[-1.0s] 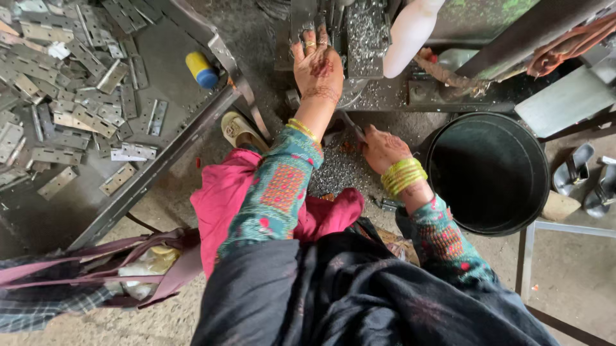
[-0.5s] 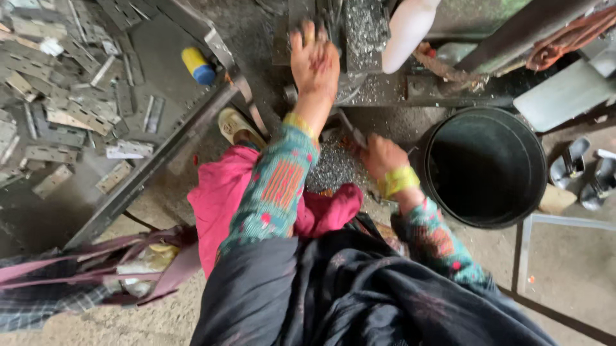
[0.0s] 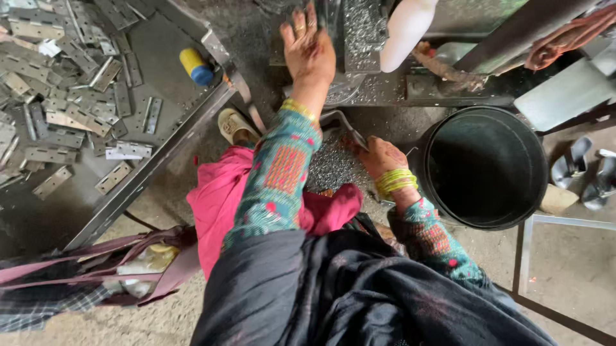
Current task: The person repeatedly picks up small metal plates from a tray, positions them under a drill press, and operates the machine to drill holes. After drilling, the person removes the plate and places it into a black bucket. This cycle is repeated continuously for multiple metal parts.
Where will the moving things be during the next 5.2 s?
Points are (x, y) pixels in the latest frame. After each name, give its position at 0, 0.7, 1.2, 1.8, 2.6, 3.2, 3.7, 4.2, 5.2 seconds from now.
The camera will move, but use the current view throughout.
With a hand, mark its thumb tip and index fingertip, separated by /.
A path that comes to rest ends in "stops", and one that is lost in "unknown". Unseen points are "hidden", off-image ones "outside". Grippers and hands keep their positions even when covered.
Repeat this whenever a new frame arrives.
bent metal lever handle: (355, 136) (353, 142) (357, 120) (351, 120) (351, 145) (356, 133) (353, 129) (358, 115) (353, 131)
small metal hinge plate: (303, 13) (302, 9) (320, 24) (312, 22) (306, 16) (301, 4) hidden hidden hidden
small metal hinge plate: (150, 114) (150, 114) (150, 114) (150, 114) (150, 114) (150, 114) (150, 114) (156, 98) (305, 23)
left hand: (320, 40)/(320, 33) (318, 34)/(318, 33) (334, 62)/(336, 44) (327, 54)/(322, 48) (312, 44)/(313, 30) (317, 20)/(320, 12) (269, 59)/(262, 40) (162, 104)/(152, 99) (305, 44)/(299, 32)
right hand: (360, 154)/(370, 153) (353, 157)/(365, 146) (368, 102)/(387, 86) (359, 131)/(371, 122) (352, 159)/(360, 152) (356, 148)/(372, 149) (365, 154)/(381, 143) (373, 107)/(391, 82) (358, 148)/(372, 139)

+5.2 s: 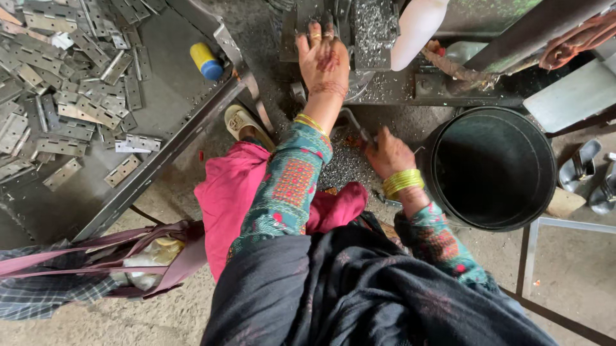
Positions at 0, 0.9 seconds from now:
small metal hinge plate: (316, 21) (311, 6)
left hand: (315, 42)/(308, 29) (333, 34)/(331, 28)
right hand: (366, 148)/(380, 138) (366, 157)/(376, 157)

